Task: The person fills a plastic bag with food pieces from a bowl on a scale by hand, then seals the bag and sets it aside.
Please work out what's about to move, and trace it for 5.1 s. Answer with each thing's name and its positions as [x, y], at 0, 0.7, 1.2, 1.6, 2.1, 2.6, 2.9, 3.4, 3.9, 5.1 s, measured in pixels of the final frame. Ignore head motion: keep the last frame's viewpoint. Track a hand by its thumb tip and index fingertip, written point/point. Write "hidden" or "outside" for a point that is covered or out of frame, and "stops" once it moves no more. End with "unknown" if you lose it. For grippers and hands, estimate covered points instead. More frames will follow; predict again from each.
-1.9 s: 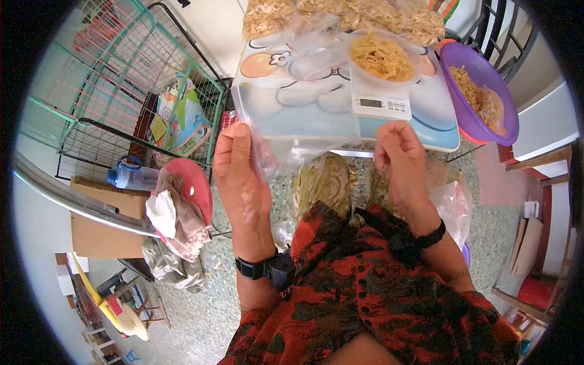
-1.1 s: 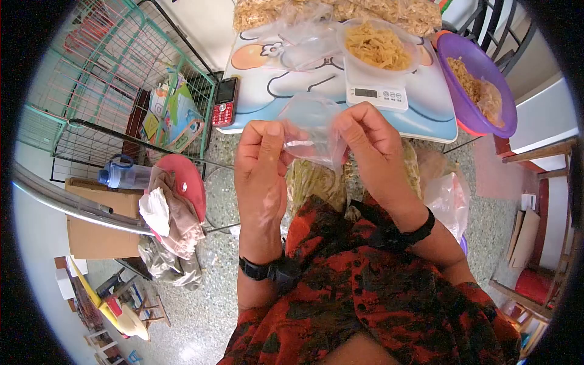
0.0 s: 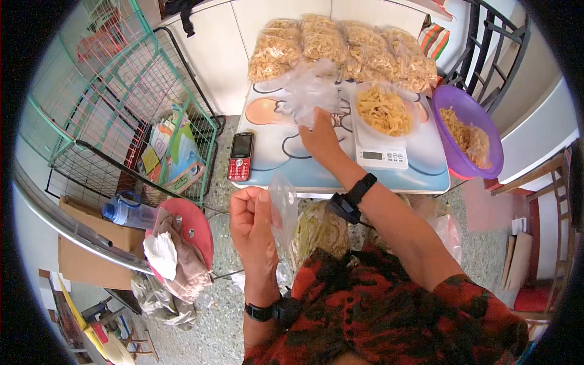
clear zip bag: [283, 205] [302, 180] [340, 202] [354, 188] [351, 181] [357, 184] [349, 182] [361, 177] [321, 170] [336, 129]
left hand: [262, 192]/[263, 196] [283, 183]/[277, 177] [330, 177]/[322, 170] [333, 165]/[325, 158] [325, 161]/[323, 163] [327, 167]/[325, 171] [320, 170]/[318, 172] [341, 179]/[332, 180] [301, 160]/[296, 160] [325, 115]/[320, 117]
right hand: [304, 124]/[316, 107] [334, 177]/[327, 162] [358, 220]/[357, 209] [375, 218]/[377, 211] [379, 205]/[378, 194] [390, 191]/[389, 184] [387, 194]/[397, 171] [380, 174]/[389, 165] [439, 137]/[439, 128] [408, 94]/[406, 82]

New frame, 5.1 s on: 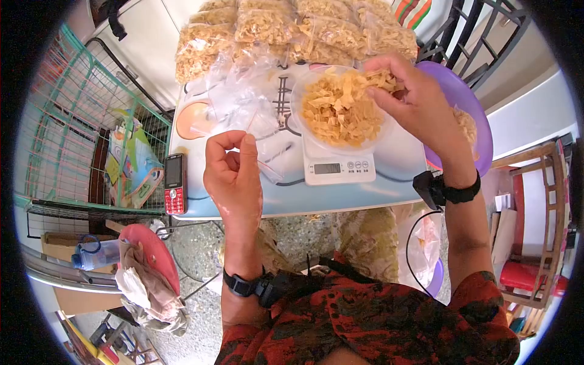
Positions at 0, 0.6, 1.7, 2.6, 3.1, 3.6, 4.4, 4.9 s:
clear zip bag: [266, 155] [271, 151] [268, 150] [260, 158] [252, 168] [245, 176] [245, 184] [247, 185]
handful of yellow food strips: [376, 82] [358, 92] [365, 67] [337, 76] [248, 149] [243, 171] [252, 168] [246, 190]
left hand: [249, 137]/[242, 140] [255, 131]/[250, 132] [244, 133]/[243, 137] [229, 135]/[233, 139] [217, 141]/[222, 142] [221, 147]/[222, 146] stops
right hand: [375, 93]/[373, 74] [356, 104]/[351, 77] [381, 60]/[375, 51] [363, 73]/[351, 62] [266, 154]/[254, 137] [265, 177]/[258, 172] [257, 170]/[253, 156] [258, 199]/[252, 186]

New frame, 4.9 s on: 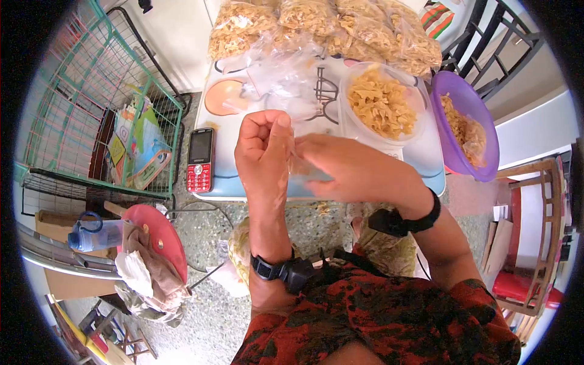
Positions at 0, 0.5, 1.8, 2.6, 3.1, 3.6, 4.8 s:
clear zip bag: [303, 160] [294, 135] [317, 128] [318, 128] [317, 127] [307, 126] [285, 144]
handful of yellow food strips: [301, 165] [294, 135] [311, 128] [311, 127] [311, 128] [309, 131] hidden
handful of yellow food strips: hidden hidden [410, 83] [394, 102] [421, 75] [378, 82] [292, 146]
left hand: [282, 114]/[280, 116] [268, 118]/[264, 116] [293, 118]/[287, 115] [294, 119]/[289, 115] [290, 118]/[285, 115] [276, 119]/[274, 115] [268, 126]/[266, 119]
right hand: [312, 176]/[305, 162] [364, 125]/[357, 107] [413, 90]/[411, 79] [390, 108]/[394, 98] [430, 75]/[423, 69] [389, 85]/[382, 70] [298, 144]/[296, 137]

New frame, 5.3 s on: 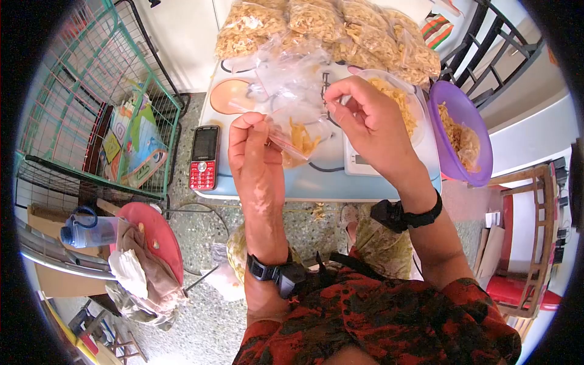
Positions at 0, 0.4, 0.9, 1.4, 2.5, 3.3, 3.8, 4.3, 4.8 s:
clear zip bag: [296, 137] [284, 130] [290, 129] [297, 134] [312, 136] [314, 134] [301, 150] [307, 160] [301, 157]
handful of yellow food strips: [302, 139] [290, 130] hidden hidden hidden hidden hidden hidden hidden
handful of yellow food strips: hidden hidden hidden hidden [424, 82] [383, 85] [306, 134] [308, 145] [305, 145]
left hand: [259, 124]/[258, 117] [250, 123]/[247, 118] [252, 124]/[246, 119] [260, 125]/[256, 119] [281, 121]/[276, 115] [285, 119]/[281, 112] [276, 119]/[271, 113] [289, 123]/[284, 117] [285, 121]/[279, 117]
right hand: [338, 110]/[336, 101] [324, 105]/[329, 98] [311, 126]/[312, 111] [415, 96]/[417, 81] [434, 83]/[428, 76] [393, 89]/[389, 73] [317, 140]/[312, 124] [321, 145]/[317, 135] [314, 149]/[311, 137]

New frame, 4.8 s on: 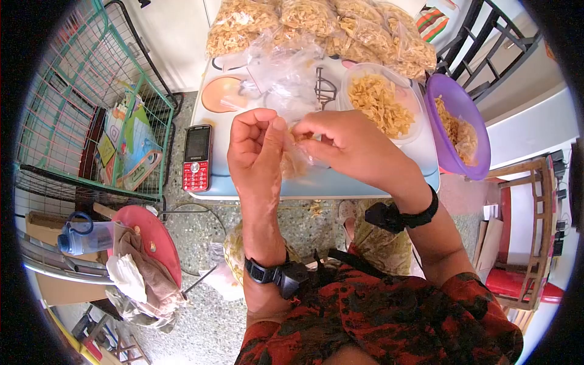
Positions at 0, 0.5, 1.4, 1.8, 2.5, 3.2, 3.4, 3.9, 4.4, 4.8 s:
clear zip bag: [296, 155] [287, 153] [294, 136] [307, 135] [306, 136] [307, 135] [308, 135] [303, 139] [289, 142] [292, 147]
handful of yellow food strips: hidden hidden hidden [374, 83] [384, 78] [407, 70] [403, 69] [316, 110] [292, 131] [297, 142]
left hand: [278, 118]/[272, 114] [271, 121]/[264, 118] [255, 122]/[252, 116] [273, 120]/[270, 112] [273, 122]/[272, 114] [277, 116]/[272, 109] [276, 115]/[271, 108] [274, 118]/[270, 110] [265, 119]/[261, 111] [276, 120]/[269, 112]
right hand: [308, 147]/[305, 134] [310, 188]/[302, 154] [397, 101]/[395, 86] [371, 88]/[383, 71] [392, 74]/[393, 72] [422, 74]/[416, 72] [422, 74]/[413, 68] [329, 104]/[327, 105] [312, 138]/[311, 128] [309, 146]/[306, 136]

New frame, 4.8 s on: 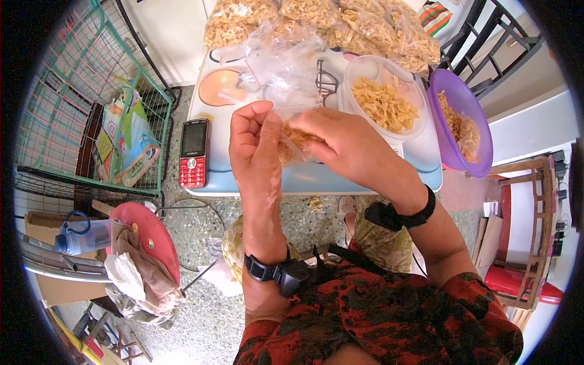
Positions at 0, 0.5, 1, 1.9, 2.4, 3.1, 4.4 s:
clear zip bag: [292, 141] [295, 138] [291, 143] [289, 134] [299, 139] [279, 101] [265, 128]
left hand: [275, 113]/[268, 105] [275, 113]/[270, 105] [273, 119]/[269, 111] [262, 114]/[254, 107] [272, 113]/[262, 98] [276, 121]/[245, 121] [248, 113]/[239, 116]
right hand: [310, 140]/[307, 131] [314, 138]/[311, 122] [304, 173]/[280, 134] [313, 151]/[312, 141] [310, 119]/[305, 94] [306, 77]/[302, 68] [310, 161]/[293, 142]

